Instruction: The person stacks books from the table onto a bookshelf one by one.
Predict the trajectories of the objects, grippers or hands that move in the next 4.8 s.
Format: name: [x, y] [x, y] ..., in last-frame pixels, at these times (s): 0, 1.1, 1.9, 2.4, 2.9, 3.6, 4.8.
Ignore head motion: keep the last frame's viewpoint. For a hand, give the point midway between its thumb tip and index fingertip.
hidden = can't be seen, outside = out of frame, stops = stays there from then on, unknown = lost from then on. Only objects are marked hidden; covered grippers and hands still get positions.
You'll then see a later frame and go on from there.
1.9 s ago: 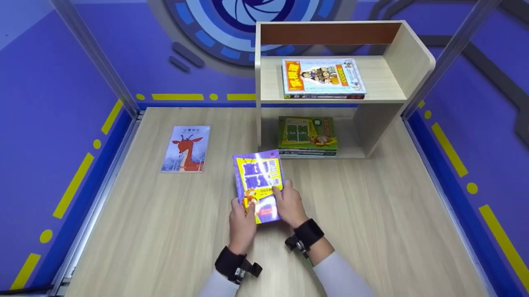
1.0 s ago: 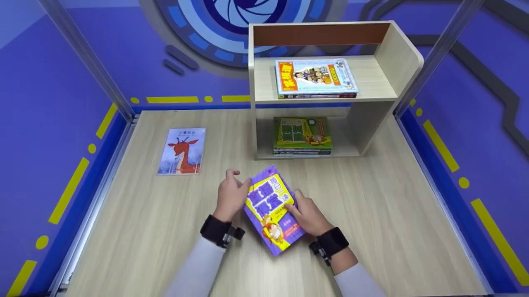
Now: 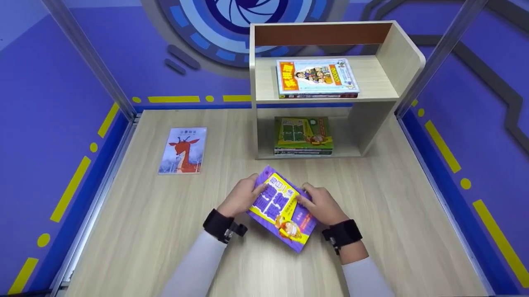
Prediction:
purple and yellow book: [283, 208] [293, 201] [298, 174] [305, 154] [317, 118] [324, 87] [318, 82]
left hand: [269, 187] [271, 196] [273, 177] [280, 169] [290, 134] [299, 98] [293, 93]
right hand: [302, 198] [320, 190] [332, 178] [335, 174] [348, 140] [355, 99] [352, 94]

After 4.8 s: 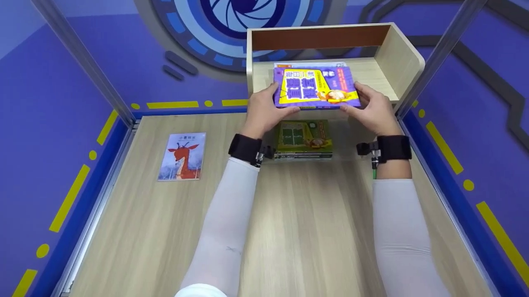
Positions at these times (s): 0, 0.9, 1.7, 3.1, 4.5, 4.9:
purple and yellow book: [316, 87] [315, 80] [313, 77] stops
left hand: [291, 98] [288, 93] [286, 92] [291, 164] [195, 163] [189, 166]
right hand: [351, 97] [350, 94] [351, 93] [337, 160] [298, 192] [262, 193]

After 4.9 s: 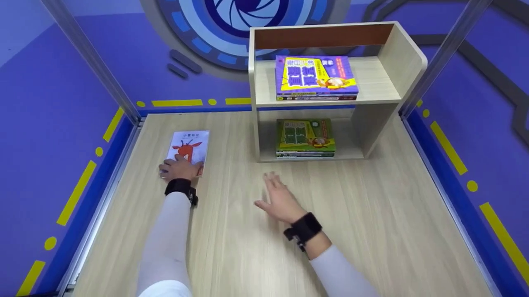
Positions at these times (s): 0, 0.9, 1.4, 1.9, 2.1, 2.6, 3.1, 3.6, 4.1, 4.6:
pale blue book with red deer: [186, 153] [207, 171] [238, 186] [263, 192] [269, 192] [274, 218] [277, 220] [285, 199] [287, 193] [290, 180]
left hand: [192, 163] [197, 176] [226, 191] [252, 199] [255, 198] [257, 183] [270, 194] [263, 184] [265, 187] [266, 182]
right hand: [263, 190] [253, 192] [267, 189] [280, 193] [285, 191] [285, 203] [290, 205] [321, 183] [317, 189] [324, 184]

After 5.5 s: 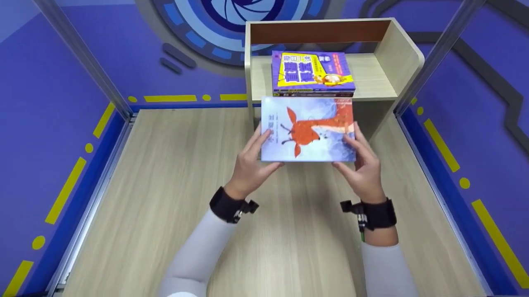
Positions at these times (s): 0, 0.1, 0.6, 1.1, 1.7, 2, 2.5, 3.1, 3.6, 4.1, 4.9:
pale blue book with red deer: [308, 130] [311, 120] [317, 86] [314, 80] [316, 79] [316, 78] [314, 74] [312, 70] stops
left hand: [279, 150] [279, 140] [288, 97] [289, 89] [289, 89] [285, 88] [284, 86] [283, 84] stops
right hand: [342, 154] [344, 146] [351, 109] [348, 93] [352, 90] stops

